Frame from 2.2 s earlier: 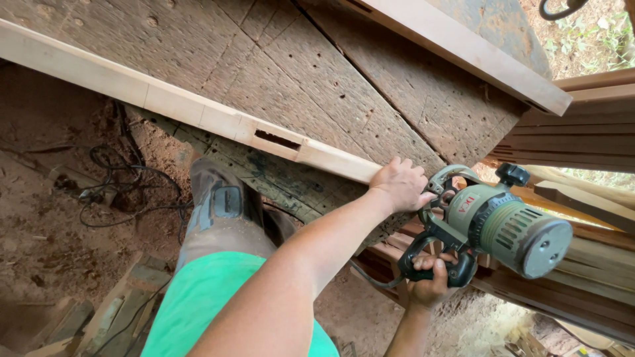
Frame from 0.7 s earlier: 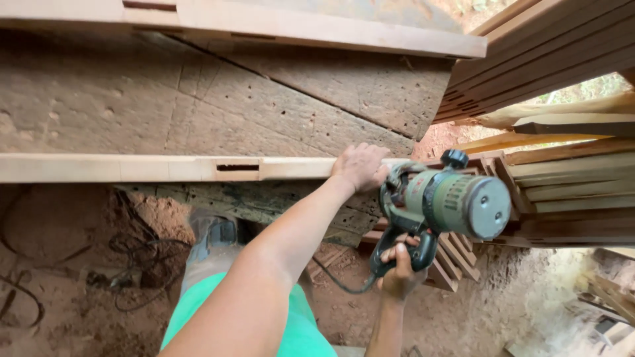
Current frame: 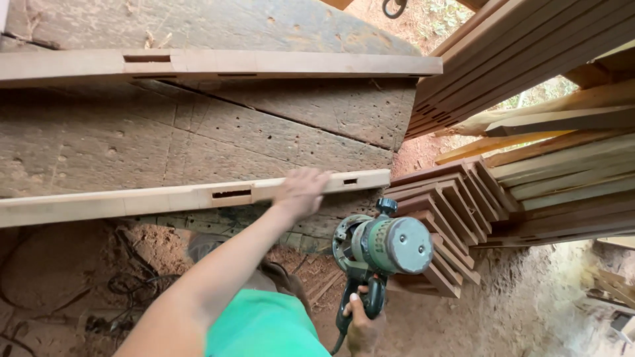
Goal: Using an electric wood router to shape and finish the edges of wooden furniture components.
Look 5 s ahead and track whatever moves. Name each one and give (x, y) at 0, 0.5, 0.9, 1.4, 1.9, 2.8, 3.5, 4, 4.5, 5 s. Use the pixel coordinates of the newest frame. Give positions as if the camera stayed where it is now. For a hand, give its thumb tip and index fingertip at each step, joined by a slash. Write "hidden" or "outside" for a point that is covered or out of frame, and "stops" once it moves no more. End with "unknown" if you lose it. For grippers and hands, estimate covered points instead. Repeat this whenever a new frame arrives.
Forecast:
green electric wood router: (385, 245) (386, 248) (389, 254) (411, 245) (422, 214) (428, 193) (426, 193) (427, 187) (430, 180) (426, 180)
pale curved wooden chair leg with mortises: (154, 200) (146, 195) (150, 189) (146, 199) (144, 203) (138, 200) (137, 197) (136, 193) (137, 194) (135, 178)
left hand: (313, 189)/(325, 177) (287, 180)/(280, 169) (322, 171)/(315, 172) (355, 162)/(344, 169) (358, 170)/(350, 176) (365, 188)/(367, 177) (364, 186)/(364, 177) (363, 184)/(363, 174) stops
right hand: (356, 300)/(360, 291) (358, 300)/(362, 292) (359, 302)/(365, 296) (374, 300)/(381, 288) (387, 261)/(391, 253) (397, 245)/(399, 239) (390, 245)/(393, 240) (395, 240)/(397, 234) (402, 236)/(404, 229) (398, 235)/(400, 228)

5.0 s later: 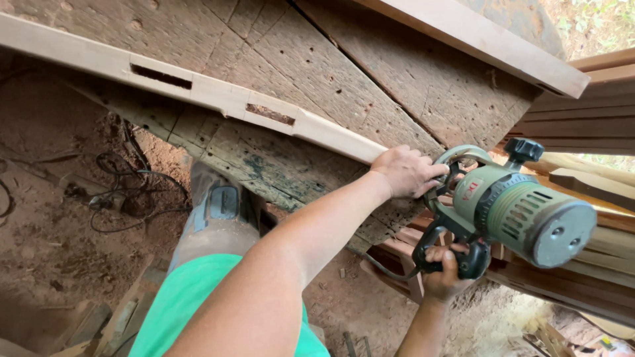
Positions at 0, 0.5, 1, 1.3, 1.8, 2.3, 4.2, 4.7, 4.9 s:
green electric wood router: (516, 210) (501, 222) (457, 246) (411, 244) (400, 232) (398, 235) hidden hidden hidden
pale curved wooden chair leg with mortises: (174, 81) (174, 75) (190, 52) (193, 42) (187, 46) (166, 64) (298, 106) (129, 72) (142, 87)
left hand: (436, 179)/(437, 170) (437, 179)/(442, 158) (447, 155)/(450, 139) (454, 157)/(453, 144) (314, 118)/(318, 76) (303, 110)/(304, 81) (368, 152)/(359, 115) (417, 163)/(415, 139) (424, 150)/(415, 144)
right hand: (449, 253)/(455, 248) (426, 251)/(433, 246) (393, 284)/(403, 276) (361, 291)/(371, 282) (352, 277)/(359, 269) (351, 280)/(358, 272) unknown

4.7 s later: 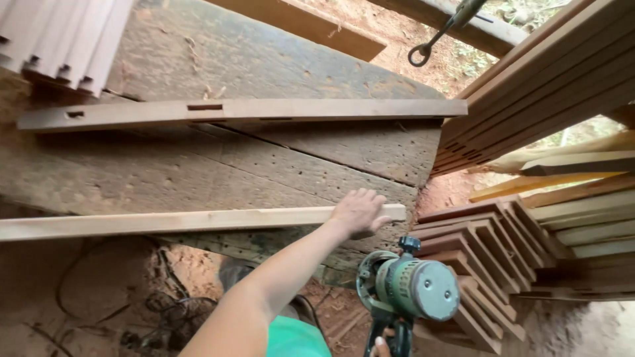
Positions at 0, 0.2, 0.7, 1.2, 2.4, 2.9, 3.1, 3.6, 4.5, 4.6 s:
green electric wood router: hidden hidden (444, 256) (441, 230) (431, 219) (437, 220) (435, 216) (437, 214) (434, 205) (435, 205)
pale curved wooden chair leg with mortises: (169, 222) (177, 229) (188, 226) (183, 240) (184, 241) (181, 235) (177, 234) (175, 237) (173, 246) (174, 247)
left hand: (386, 220)/(379, 203) (388, 208)/(381, 207) (385, 205)/(381, 203) (385, 222)/(389, 202) (387, 210)/(387, 200) (386, 207)/(385, 200) (385, 205)/(385, 199) (377, 196)/(379, 196) (373, 193)/(372, 194) (372, 193)/(371, 194)

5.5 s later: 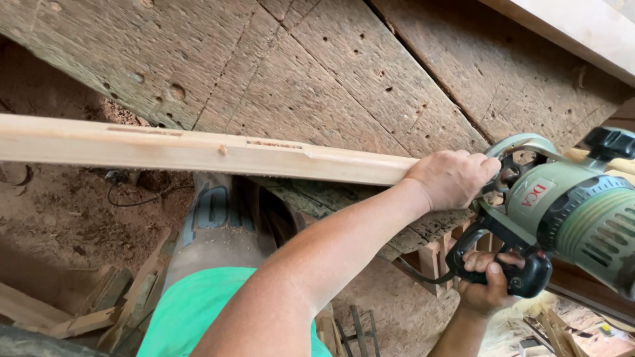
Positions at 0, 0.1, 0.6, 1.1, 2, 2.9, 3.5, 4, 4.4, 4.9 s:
green electric wood router: (573, 213) (572, 215) (563, 233) (458, 254) (453, 226) (511, 241) (562, 229) (571, 218) (575, 217) (575, 222)
pale curved wooden chair leg with mortises: (157, 148) (156, 142) (152, 145) (187, 152) (264, 100) (205, 101) (169, 101) (173, 116) (171, 111) (168, 92)
left hand: (481, 170)/(479, 169) (479, 170)/(479, 169) (480, 186)/(478, 166) (486, 179)/(491, 167) (467, 139)/(468, 124) (483, 143)/(469, 139) (478, 171)/(484, 144) (492, 154)/(489, 145) (495, 166)/(483, 146) (495, 176)/(472, 151)
right hand: (495, 266)/(506, 259) (494, 265)/(505, 259) (471, 271)/(478, 268) (395, 300)/(403, 290) (394, 267)/(408, 256) (434, 282)/(443, 272) (458, 252)/(465, 251) (469, 245)/(478, 242) (475, 246)/(483, 241) (483, 256)/(491, 250)

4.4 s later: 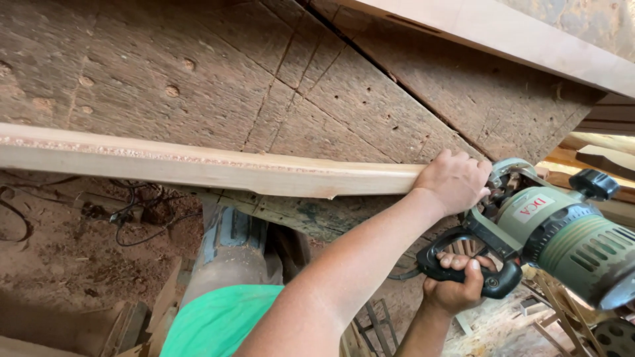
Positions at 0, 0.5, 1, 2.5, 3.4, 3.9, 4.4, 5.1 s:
green electric wood router: (564, 233) (564, 235) (561, 230) (573, 211) (578, 205) (547, 224) (427, 236) (453, 233)
pale curved wooden chair leg with mortises: (177, 164) (172, 147) (169, 144) (166, 154) (164, 145) (173, 135) (211, 142) (216, 123)
left hand: (486, 188)/(473, 170) (487, 197)/(464, 174) (485, 201)/(464, 171) (488, 186)/(460, 170) (488, 178)/(455, 171) (489, 163)/(467, 152) (500, 151)/(471, 151) (288, 151)/(316, 118)
right hand: (476, 264)/(483, 260) (484, 271)/(491, 266) (490, 273)/(497, 268) (499, 262)/(505, 255) (495, 254)/(504, 248) (471, 268)/(481, 257) (383, 288)/(398, 275) (404, 275)/(404, 267)

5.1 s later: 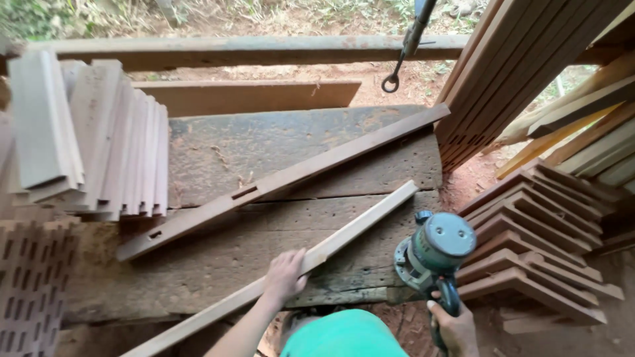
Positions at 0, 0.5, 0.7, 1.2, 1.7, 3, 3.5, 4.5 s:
green electric wood router: (435, 250) (436, 250) (430, 249) (427, 241) (427, 241) (430, 239) (426, 239) (422, 246)
pale curved wooden chair leg with mortises: (260, 288) (251, 281) (278, 270) (281, 246) (275, 239) (298, 205) (293, 194) (268, 216)
brown curved wooden chair leg with mortises: (280, 179) (280, 179) (280, 179) (280, 179) (280, 179) (289, 171) (289, 167) (279, 186)
left hand: (304, 277)/(303, 249) (273, 282)/(257, 272) (288, 252)/(280, 243) (271, 254)/(269, 239) (232, 269)/(229, 252) (280, 193)/(266, 174) (281, 204)/(276, 196) (246, 212)/(235, 205)
right hand: (434, 303)/(432, 298) (426, 301)/(426, 296) (421, 299)/(422, 292) (415, 289)/(416, 285) (415, 290)/(416, 284) (411, 284)/(414, 279) (405, 284)/(406, 278) (403, 293)/(404, 288)

